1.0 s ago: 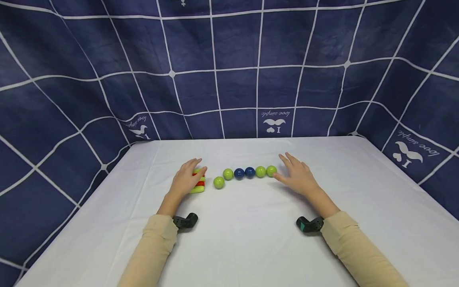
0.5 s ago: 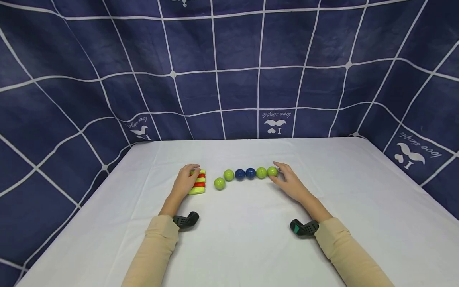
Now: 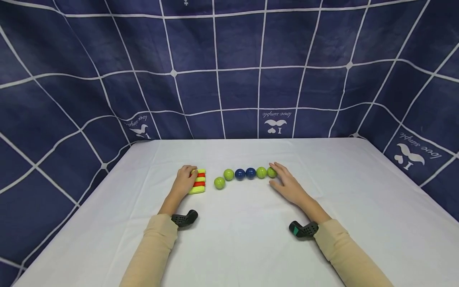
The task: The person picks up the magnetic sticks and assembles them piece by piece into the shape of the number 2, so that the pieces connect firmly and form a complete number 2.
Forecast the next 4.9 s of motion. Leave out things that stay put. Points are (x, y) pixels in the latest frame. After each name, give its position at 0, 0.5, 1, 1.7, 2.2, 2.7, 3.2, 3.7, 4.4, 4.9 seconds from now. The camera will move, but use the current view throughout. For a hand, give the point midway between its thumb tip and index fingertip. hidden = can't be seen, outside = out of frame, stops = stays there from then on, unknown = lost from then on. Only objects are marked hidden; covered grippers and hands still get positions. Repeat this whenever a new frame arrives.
yellow-green magnetic stick: (199, 171) (198, 172) (197, 171) (222, 164) (246, 190) stops
green magnetic ball: (272, 172) (273, 173) (275, 175) (275, 175) (275, 174) (272, 182) (266, 188) stops
left hand: (192, 170) (192, 171) (191, 169) (218, 163) (245, 191) (245, 193) (245, 194) (246, 193) (236, 182) (219, 183)
right hand: (268, 173) (269, 175) (273, 176) (274, 176) (273, 174) (269, 179) (261, 189) stops

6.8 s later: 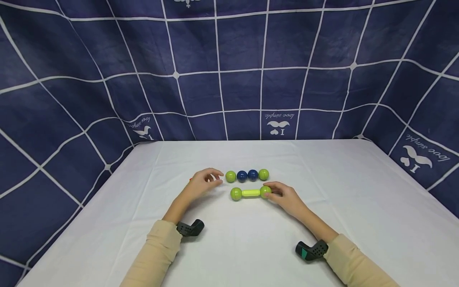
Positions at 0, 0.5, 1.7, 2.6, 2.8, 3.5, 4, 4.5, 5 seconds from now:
red magnetic stick: (197, 178) (197, 178) (197, 176) (224, 172) (245, 184) (264, 209) stops
left hand: (220, 180) (195, 174) (196, 175) (223, 168) (244, 182) (264, 207) (263, 206) (263, 207) (246, 188)

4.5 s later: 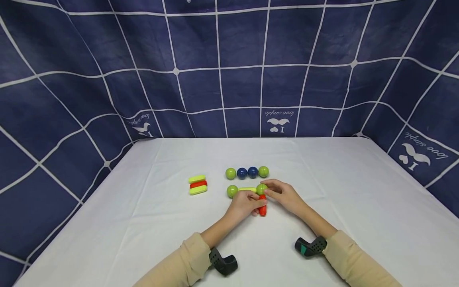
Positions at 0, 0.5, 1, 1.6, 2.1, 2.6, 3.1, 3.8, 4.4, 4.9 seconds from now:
red magnetic stick: (263, 206) (263, 205) (263, 205) (263, 205) (263, 205) (268, 199) stops
green magnetic ball: (231, 173) (231, 173) (231, 173) (227, 175) (241, 173) (258, 201) (264, 210) (270, 211) stops
left hand: (264, 204) (246, 186) (226, 173) (226, 179) (241, 173) (260, 202) (264, 213) (269, 214) (268, 211) (266, 207)

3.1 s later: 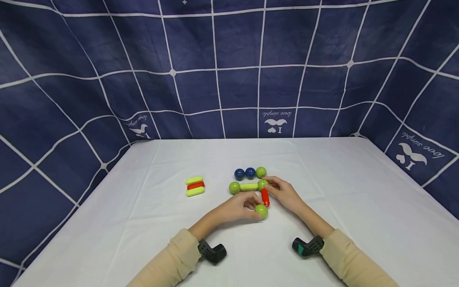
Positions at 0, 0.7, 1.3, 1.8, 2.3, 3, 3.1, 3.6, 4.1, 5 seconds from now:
yellow-green magnetic stick: (194, 180) (194, 180) (194, 180) (194, 180) (193, 180) (192, 179) (191, 178) (205, 171) (236, 189) (250, 213)
left hand: (261, 214) (266, 214) (265, 212) (263, 208) (209, 173) (190, 180) (190, 179) (205, 172) (237, 192) (251, 217)

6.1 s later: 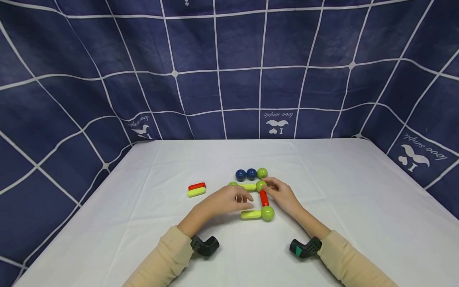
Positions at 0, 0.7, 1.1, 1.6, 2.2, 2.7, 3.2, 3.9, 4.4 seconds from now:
dark blue magnetic ball: (240, 175) (240, 175) (241, 174) (235, 172) (238, 196) (232, 211) (232, 214) stops
left hand: (250, 206) (235, 171) (239, 173) (234, 170) (242, 194) (236, 218) (242, 221) stops

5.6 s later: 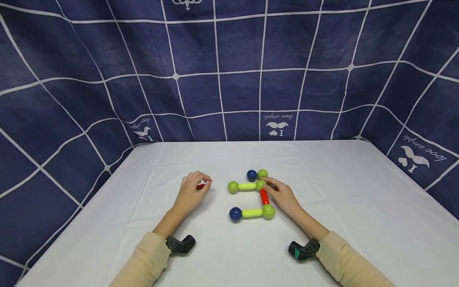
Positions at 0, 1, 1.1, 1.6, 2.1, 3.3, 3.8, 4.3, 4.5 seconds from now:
red magnetic stick: (199, 187) (197, 185) (196, 184) (208, 175) (224, 205) (236, 234) stops
left hand: (208, 184) (197, 186) (197, 184) (206, 175) (223, 200) (234, 217) (239, 217) stops

